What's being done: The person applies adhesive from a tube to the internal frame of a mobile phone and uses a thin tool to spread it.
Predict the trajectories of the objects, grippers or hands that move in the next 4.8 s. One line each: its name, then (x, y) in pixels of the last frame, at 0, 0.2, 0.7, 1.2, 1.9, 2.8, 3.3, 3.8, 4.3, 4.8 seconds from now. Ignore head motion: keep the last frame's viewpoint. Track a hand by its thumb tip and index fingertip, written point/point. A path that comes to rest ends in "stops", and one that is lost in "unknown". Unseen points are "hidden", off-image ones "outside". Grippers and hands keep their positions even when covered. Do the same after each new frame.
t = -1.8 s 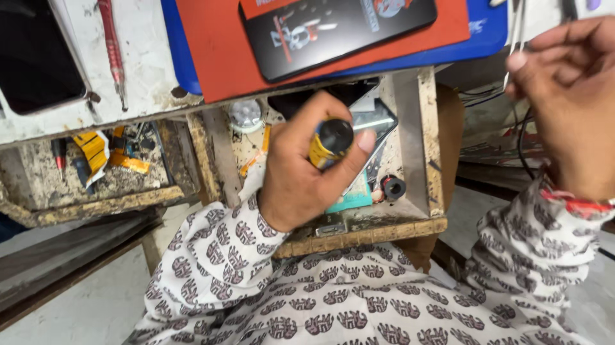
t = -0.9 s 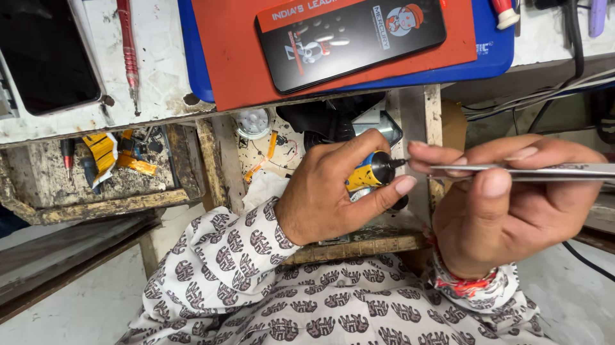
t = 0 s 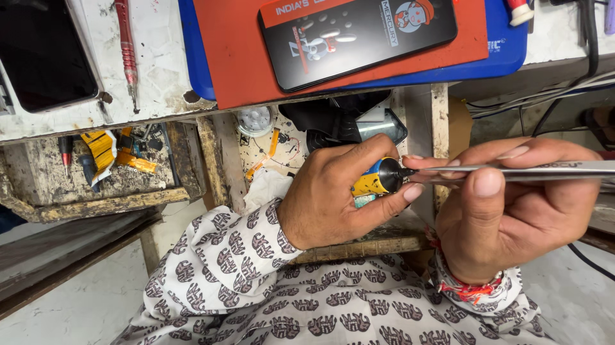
yellow and blue adhesive tube: (365, 182) (365, 182) (377, 226) (382, 195) (376, 193) (375, 193) (376, 195) (379, 200) stops
metal tweezers: (524, 172) (523, 173) (557, 196) (535, 243) (544, 203) (531, 202) (526, 232) (530, 195) (527, 179) (529, 183)
left hand: (414, 195)/(396, 165) (414, 196)/(394, 167) (414, 260)/(402, 256) (436, 214)/(414, 189) (429, 212)/(405, 194) (430, 212)/(405, 193) (430, 217)/(409, 192) (433, 224)/(413, 197) stops
right hand: (488, 163)/(514, 160) (487, 163)/(510, 160) (496, 208)/(500, 207) (484, 188)/(536, 191) (502, 202)/(526, 182) (483, 199)/(510, 184) (468, 212)/(505, 199) (506, 204)/(492, 181) (497, 195)/(481, 184) (494, 197)/(484, 184)

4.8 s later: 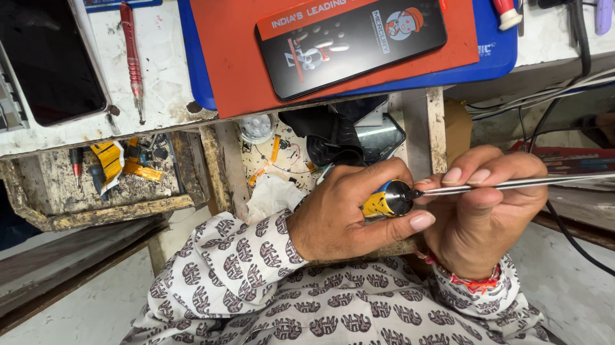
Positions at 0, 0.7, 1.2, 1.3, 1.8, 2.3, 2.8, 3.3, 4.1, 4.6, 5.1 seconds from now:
yellow and blue adhesive tube: (375, 203) (374, 204) (374, 203) (374, 203) (374, 204) (374, 204) (373, 202) (372, 202) (374, 203) (372, 200) (355, 179)
metal tweezers: (521, 183) (521, 185) (520, 185) (520, 184) (520, 177) (524, 183) (525, 186) (519, 165) (529, 181) (531, 193) (539, 193)
left hand: (428, 226)/(408, 200) (428, 225)/(404, 200) (429, 225)/(404, 198) (429, 225)/(404, 198) (426, 226)/(405, 200) (426, 225)/(406, 198) (427, 219)/(397, 191) (421, 215)/(395, 189) (424, 220)/(395, 192) (423, 213)/(394, 180) (389, 179)/(385, 174)
right hand: (486, 198)/(478, 186) (485, 199)/(479, 185) (486, 200)/(478, 185) (485, 198)/(477, 184) (482, 199)/(471, 189) (489, 200)/(482, 180) (485, 199)/(479, 182) (478, 183)/(471, 173) (488, 192)/(490, 178) (474, 189)/(494, 182) (468, 180)/(491, 173)

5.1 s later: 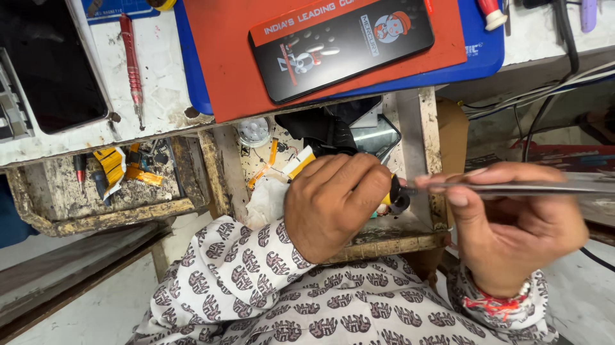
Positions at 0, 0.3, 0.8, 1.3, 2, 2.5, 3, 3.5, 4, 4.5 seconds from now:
yellow and blue adhesive tube: (351, 182) (375, 186) (379, 184) (377, 188) (391, 185) (408, 188) (409, 186) (395, 188) (397, 191) (399, 191)
metal tweezers: (519, 189) (613, 120) (577, 19) outside (520, 30) stops
left hand: (384, 181)/(379, 176) (413, 203)/(379, 178) (416, 205)/(393, 169) (421, 209)/(395, 171) (352, 223)/(388, 164) (411, 242)/(417, 201) (398, 231)/(408, 185) (405, 216)/(414, 186) (409, 213)/(417, 189) (411, 213)/(421, 188)
right hand: (458, 180)/(482, 172) (564, 132)/(534, 140) (545, 40)/(573, 16) (540, 41)/(546, 33) (447, 167)/(401, 168) (419, 164)/(408, 159) (485, 170)/(400, 145) (411, 177)/(401, 155) (402, 180)/(392, 156) (404, 182)/(397, 156)

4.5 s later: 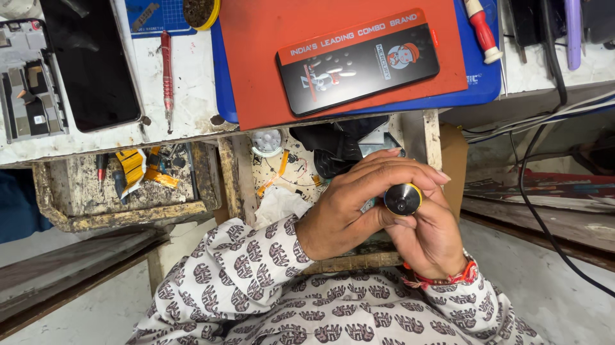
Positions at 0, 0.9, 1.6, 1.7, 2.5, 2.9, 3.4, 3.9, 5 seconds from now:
yellow and blue adhesive tube: (402, 197) (465, 185) (518, 53) (516, 55) (494, 57) (493, 55) (519, 59) (553, 31) (330, 24)
phone display with printed red and black film: (357, 64) (357, 64) (375, 40) (376, 38) (376, 43) (374, 39) (381, 32) (330, 2) (226, 27)
left hand: (414, 212)/(423, 191) (406, 235)/(398, 123) (398, 79)/(388, 1) (398, 78)/outside (397, 83)/outside (400, 82)/outside (410, 92)/outside (362, 82)/outside (272, 120)/outside
right hand: (405, 192)/(399, 168) (480, 181)/(453, 159) (549, 49)/(517, 24) (548, 50)/(516, 24) (529, 51)/(495, 32) (529, 52)/(499, 29) (559, 49)/(509, 15) (607, 32)/outside (343, 4)/(341, 9)

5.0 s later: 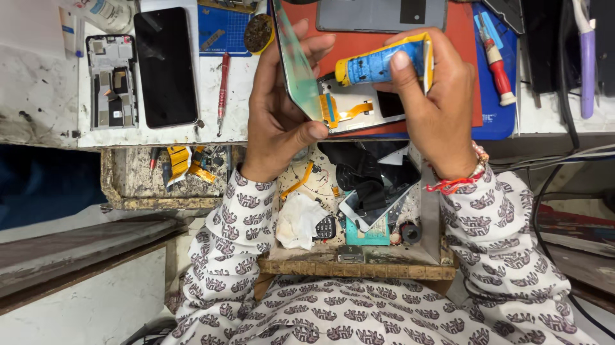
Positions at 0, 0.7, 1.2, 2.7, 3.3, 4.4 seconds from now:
yellow and blue adhesive tube: (381, 65) (377, 67) (375, 72) (374, 82) (377, 82) (392, 80)
right hand: (396, 52)/(390, 53) (390, 55)/(388, 54) (388, 62)/(391, 61) (386, 78)/(394, 70) (389, 76)/(397, 72) (408, 75)/(414, 69)

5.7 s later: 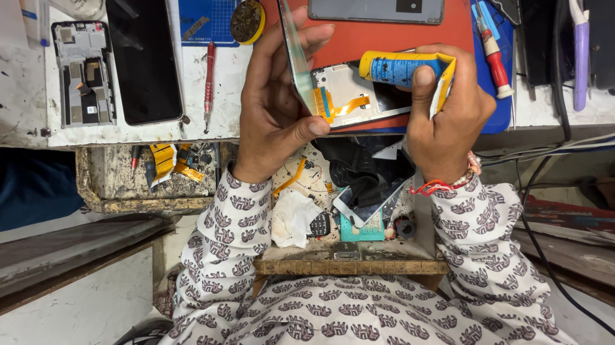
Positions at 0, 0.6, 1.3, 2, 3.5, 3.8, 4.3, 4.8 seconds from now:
yellow and blue adhesive tube: (404, 70) (413, 70) (429, 67) (441, 66) (462, 65) (469, 66) (478, 64) (487, 64)
right hand: (425, 69)/(427, 61) (432, 65)/(437, 59) (449, 62)/(450, 58) (460, 61)/(465, 58) (477, 55)/(477, 49) (485, 56)/(482, 51) (495, 55)/(492, 52) (504, 58)/(501, 51)

